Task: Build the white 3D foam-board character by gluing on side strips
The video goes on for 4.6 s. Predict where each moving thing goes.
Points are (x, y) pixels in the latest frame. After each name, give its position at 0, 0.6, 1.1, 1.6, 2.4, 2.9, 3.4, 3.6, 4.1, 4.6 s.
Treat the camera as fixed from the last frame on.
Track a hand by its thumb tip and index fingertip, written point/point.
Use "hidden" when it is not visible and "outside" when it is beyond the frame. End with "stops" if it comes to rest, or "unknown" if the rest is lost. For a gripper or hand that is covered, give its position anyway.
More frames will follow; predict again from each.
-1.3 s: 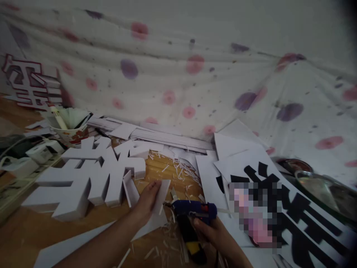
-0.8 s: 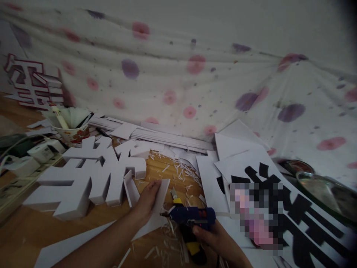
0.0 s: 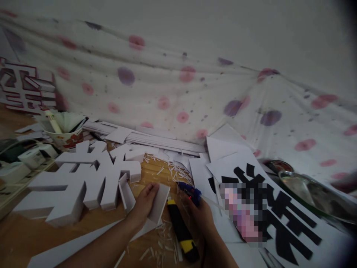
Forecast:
blue hot glue gun: (190, 192) (189, 194) (189, 194) (189, 194) (189, 194) (189, 194) (192, 192) (202, 197) (193, 201) (192, 200)
short white foam-board piece: (160, 203) (139, 183) (139, 188) (134, 190) (146, 179) (147, 178) (161, 178) (162, 176) (165, 177) (165, 177)
left hand: (160, 184)/(159, 189) (138, 174)/(147, 165) (135, 188)/(150, 189) (131, 169)/(136, 164) (130, 158)/(130, 154) (146, 178)/(141, 164) (154, 179)/(155, 167) (150, 178)/(160, 167) (154, 179)/(165, 169) (154, 180)/(165, 170)
right hand: (185, 195)/(187, 199) (223, 210)/(239, 198) (141, 194)/(140, 195) (139, 202)/(137, 203) (146, 188)/(144, 195) (177, 210)/(178, 210) (188, 193)/(188, 194) (192, 199)/(187, 201) (184, 204)/(181, 211) (183, 205)/(181, 208)

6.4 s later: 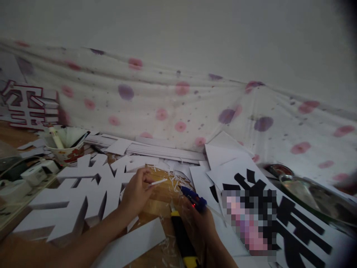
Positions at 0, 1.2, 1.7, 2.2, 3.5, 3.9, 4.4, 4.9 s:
short white foam-board piece: (158, 182) (142, 198) (135, 200) (133, 200) stops
left hand: (151, 184)/(150, 174) (127, 167)/(124, 160) (127, 179)/(128, 170) (128, 180)/(128, 171) (130, 183)/(130, 177) (130, 183)/(129, 175) stops

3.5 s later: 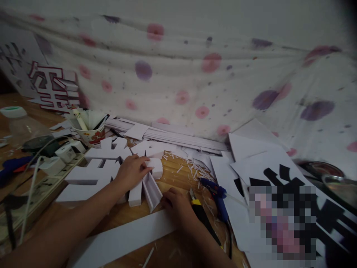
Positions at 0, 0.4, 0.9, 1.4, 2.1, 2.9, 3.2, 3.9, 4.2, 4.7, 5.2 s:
left hand: (151, 167)/(150, 161) (150, 167)/(149, 160) (147, 166)/(149, 159) (148, 167)/(151, 158) (152, 172)/(151, 158) (150, 171)/(148, 160) (149, 171)/(148, 161) (150, 171)/(154, 162) (150, 171)/(155, 162) stops
right hand: (165, 200)/(159, 203) (161, 202)/(159, 206) (161, 201)/(159, 206) (161, 201)/(159, 204) (168, 205)/(162, 192) (157, 200)/(151, 186) (158, 200)/(150, 186) (158, 197)/(150, 187) (163, 208)/(159, 185) (159, 184)/(158, 186) (151, 186)/(159, 185)

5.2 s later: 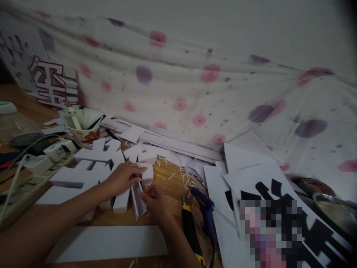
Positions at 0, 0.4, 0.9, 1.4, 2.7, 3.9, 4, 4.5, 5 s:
long white foam-board strip: (109, 242) (109, 242) (109, 242) (109, 242) (109, 242) (116, 238) (116, 239) (172, 193) (181, 192)
white 3D foam-board character: (99, 176) (99, 176) (99, 176) (99, 174) (100, 175) (110, 175) stops
left hand: (141, 177)/(148, 170) (142, 177)/(149, 171) (141, 177)/(148, 171) (139, 176)/(147, 167) (132, 176)/(148, 171) (115, 177)/(116, 157) (113, 177)/(114, 157) (98, 187)/(101, 159) (96, 187)/(97, 162)
right hand: (140, 193)/(148, 193) (140, 192)/(149, 191) (140, 192)/(149, 190) (144, 196)/(151, 187) (139, 184)/(139, 187) (142, 257)/(141, 225) (144, 260)/(142, 226) (171, 220)/(177, 196) (177, 211)/(183, 198)

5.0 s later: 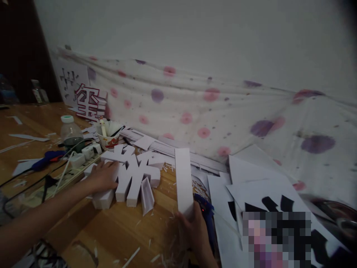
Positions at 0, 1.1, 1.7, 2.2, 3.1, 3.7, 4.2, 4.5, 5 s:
long white foam-board strip: (185, 195) (176, 194) (163, 227) (164, 227) (172, 226) (171, 226) (171, 226) (171, 226) (154, 200)
white 3D foam-board character: (124, 173) (146, 168) stops
left hand: (115, 181)/(117, 162) (133, 169)/(141, 157) (136, 182)/(143, 178) (131, 197)/(134, 189) (133, 199)/(134, 190) (133, 205)/(134, 190) (135, 211)/(134, 188) (136, 211)/(134, 186) (137, 199)/(132, 180)
right hand: (180, 210)/(186, 200) (183, 209)/(181, 204) (191, 236)/(185, 240) (190, 233)/(184, 236) (151, 218)/(147, 221) (150, 220)/(146, 219) (152, 220)/(146, 220) (151, 219)/(146, 220) (161, 198)/(160, 200)

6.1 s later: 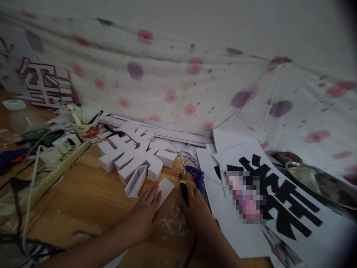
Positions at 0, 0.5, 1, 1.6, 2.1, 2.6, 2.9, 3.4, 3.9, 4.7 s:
black and yellow utility knife: (185, 191) (177, 195) (175, 196) (175, 196) (174, 195) (174, 196) (175, 198) (179, 202) (181, 205) (185, 209)
right hand: (187, 200)/(186, 185) (180, 203)/(174, 188) (182, 202)/(170, 188) (181, 201)/(170, 188) (182, 202)/(168, 188) (186, 206)/(169, 190) (188, 209)/(172, 192) (193, 213)/(176, 196) unknown

